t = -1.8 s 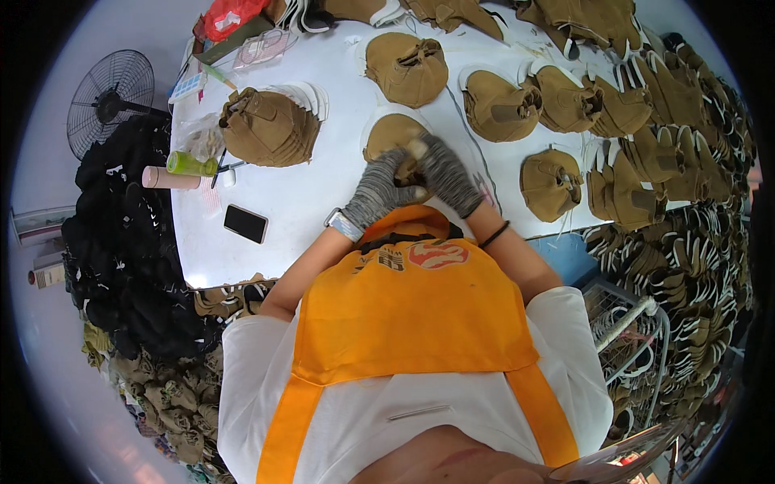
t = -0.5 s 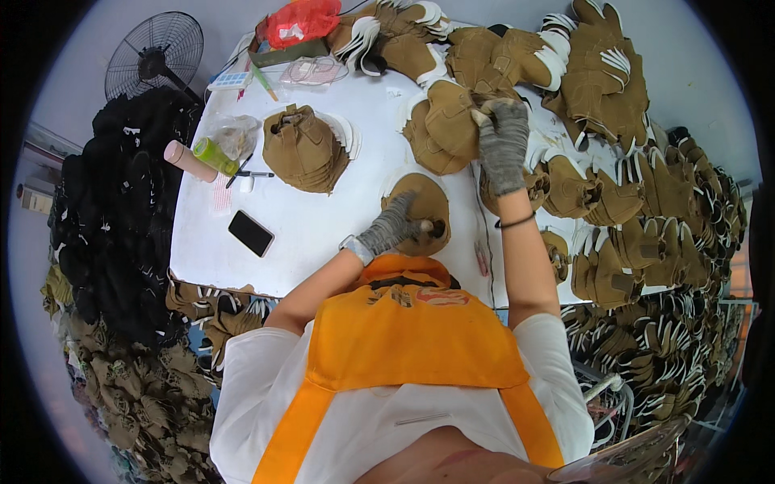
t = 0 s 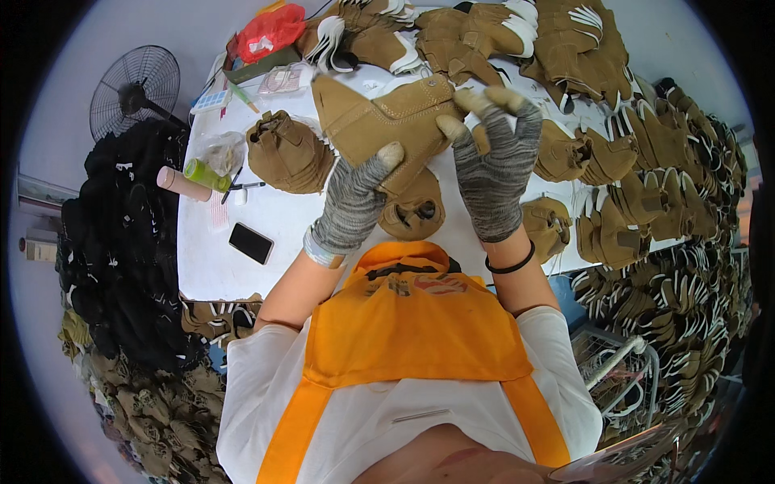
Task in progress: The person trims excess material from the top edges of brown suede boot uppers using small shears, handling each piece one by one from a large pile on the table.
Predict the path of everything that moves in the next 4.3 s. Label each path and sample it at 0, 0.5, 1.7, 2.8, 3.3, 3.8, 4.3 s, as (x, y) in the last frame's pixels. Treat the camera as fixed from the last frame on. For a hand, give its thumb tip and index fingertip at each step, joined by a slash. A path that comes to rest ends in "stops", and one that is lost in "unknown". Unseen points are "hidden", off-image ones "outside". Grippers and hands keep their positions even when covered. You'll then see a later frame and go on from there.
brown suede boot upper: (390, 123) (375, 144) (396, 245) (412, 257) (408, 256) (410, 259) (411, 262)
small pink shears: (481, 232) (481, 232) hidden hidden (479, 193) (428, 218) (430, 224)
left hand: (395, 151)/(399, 120) (408, 183)/(393, 148) (405, 224)/(398, 198) (412, 238)/(401, 220) (408, 236)/(399, 221) (420, 241)/(406, 225) (424, 245)/(412, 230)
right hand: (450, 115)/(468, 95) (439, 143)/(447, 131) (415, 235)/(416, 197) (478, 231)/(485, 226) (480, 193)/(474, 185) (445, 235)/(431, 211) (444, 236)/(437, 221)

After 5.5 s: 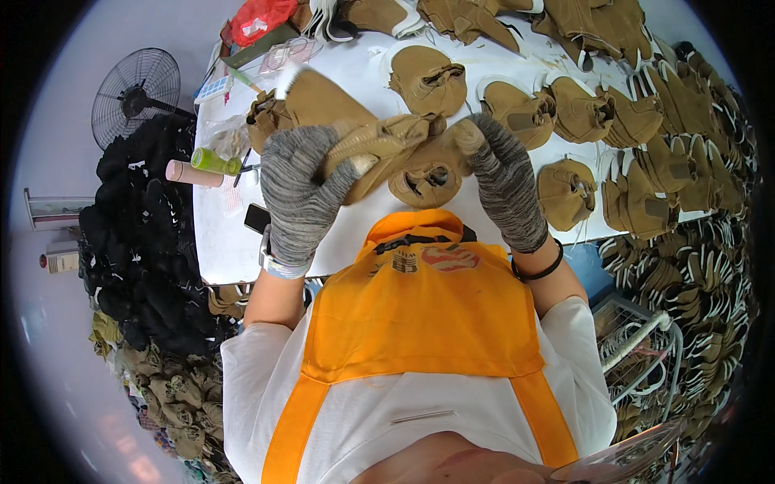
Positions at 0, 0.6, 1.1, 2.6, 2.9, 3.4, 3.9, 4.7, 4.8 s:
brown suede boot upper: (363, 136) (401, 139) (405, 128) (401, 125) (398, 122) (411, 129) (436, 151) (428, 160) (429, 159)
small pink shears: hidden hidden (495, 177) (495, 177) (495, 177) (495, 177) (495, 177) (481, 186) (484, 183)
left hand: (362, 166)/(341, 133) (412, 188)/(404, 162) (413, 175)/(415, 171) (416, 180)/(405, 169) (419, 173)/(407, 161) (413, 161)/(406, 149) (401, 153)/(402, 146) (412, 162)/(418, 159) (413, 162)/(420, 159)
right hand: (456, 139)/(445, 128) (455, 140)/(436, 140) (424, 176)/(420, 160) (442, 165)/(424, 144) (434, 149)/(424, 131) (504, 117)/(505, 111) (496, 181)/(504, 182) (489, 198)/(494, 190) (489, 193)/(492, 189)

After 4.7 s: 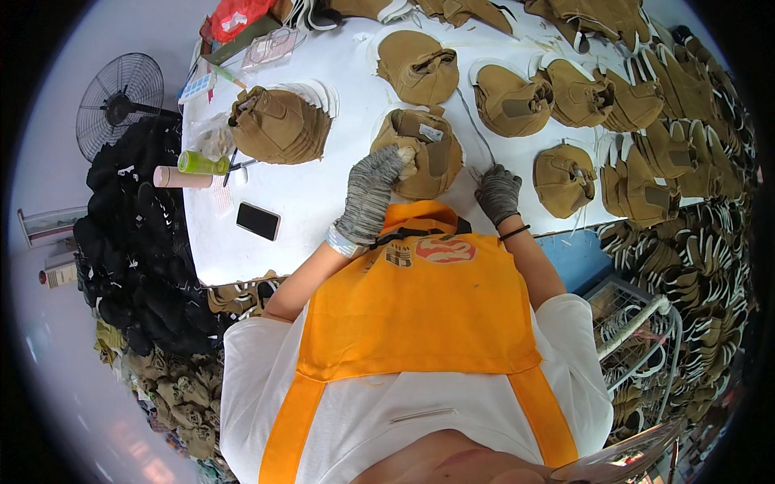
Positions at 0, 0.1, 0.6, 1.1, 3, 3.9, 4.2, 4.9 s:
brown suede boot upper: (420, 154) (422, 154) (426, 162) (422, 158) (395, 211) (378, 241) (373, 244) (352, 266)
small pink shears: (477, 178) (480, 176) (435, 159) (425, 159) hidden hidden hidden hidden
left hand: (403, 157)/(410, 153) (405, 158)/(412, 153) (413, 167)/(418, 162) (416, 176)/(421, 169) (364, 197)/(359, 168) (361, 253)/(358, 220) (343, 237)/(327, 189) (338, 255)/(323, 217)
right hand: (485, 186)/(490, 177) (485, 181)/(488, 176) (444, 170)/(441, 150) (436, 170)/(431, 153) (409, 144)/(401, 149) (366, 185)/(355, 187) (369, 190)/(356, 187) (350, 226)/(320, 216)

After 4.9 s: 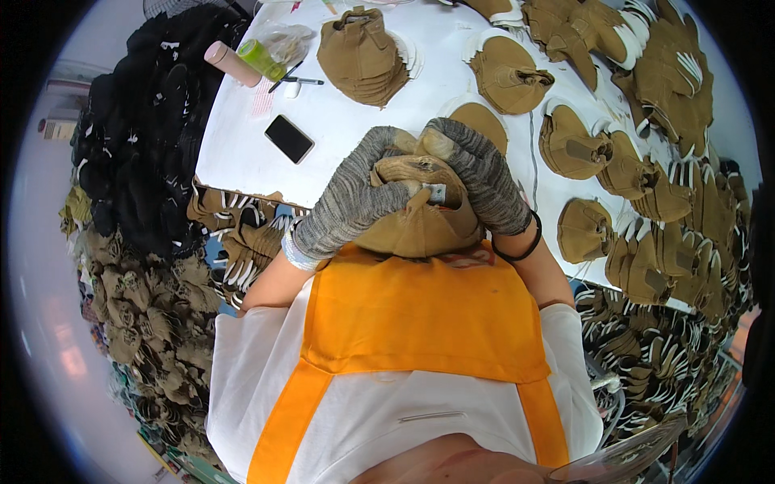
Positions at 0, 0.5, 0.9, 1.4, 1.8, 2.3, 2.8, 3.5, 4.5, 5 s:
brown suede boot upper: (419, 206) (390, 192) (381, 175) (383, 136) (386, 155) (384, 157) (384, 150) stops
left hand: (417, 186)/(412, 146) (390, 157)/(379, 118) (360, 153)/(354, 115) (371, 167)/(372, 156) (362, 163)/(363, 153) (366, 174)/(364, 162) (370, 196)/(385, 187) (330, 184)/(358, 176) (315, 193)/(335, 191) (306, 185)/(326, 182)
right hand: (435, 166)/(423, 140) (420, 152)/(420, 143) (404, 136)/(403, 133) (406, 159)/(412, 147) (423, 213)/(408, 199) (435, 218)/(429, 219) (388, 200)/(367, 183) (380, 198)/(362, 181) (383, 217)/(358, 208) (366, 223)/(342, 202)

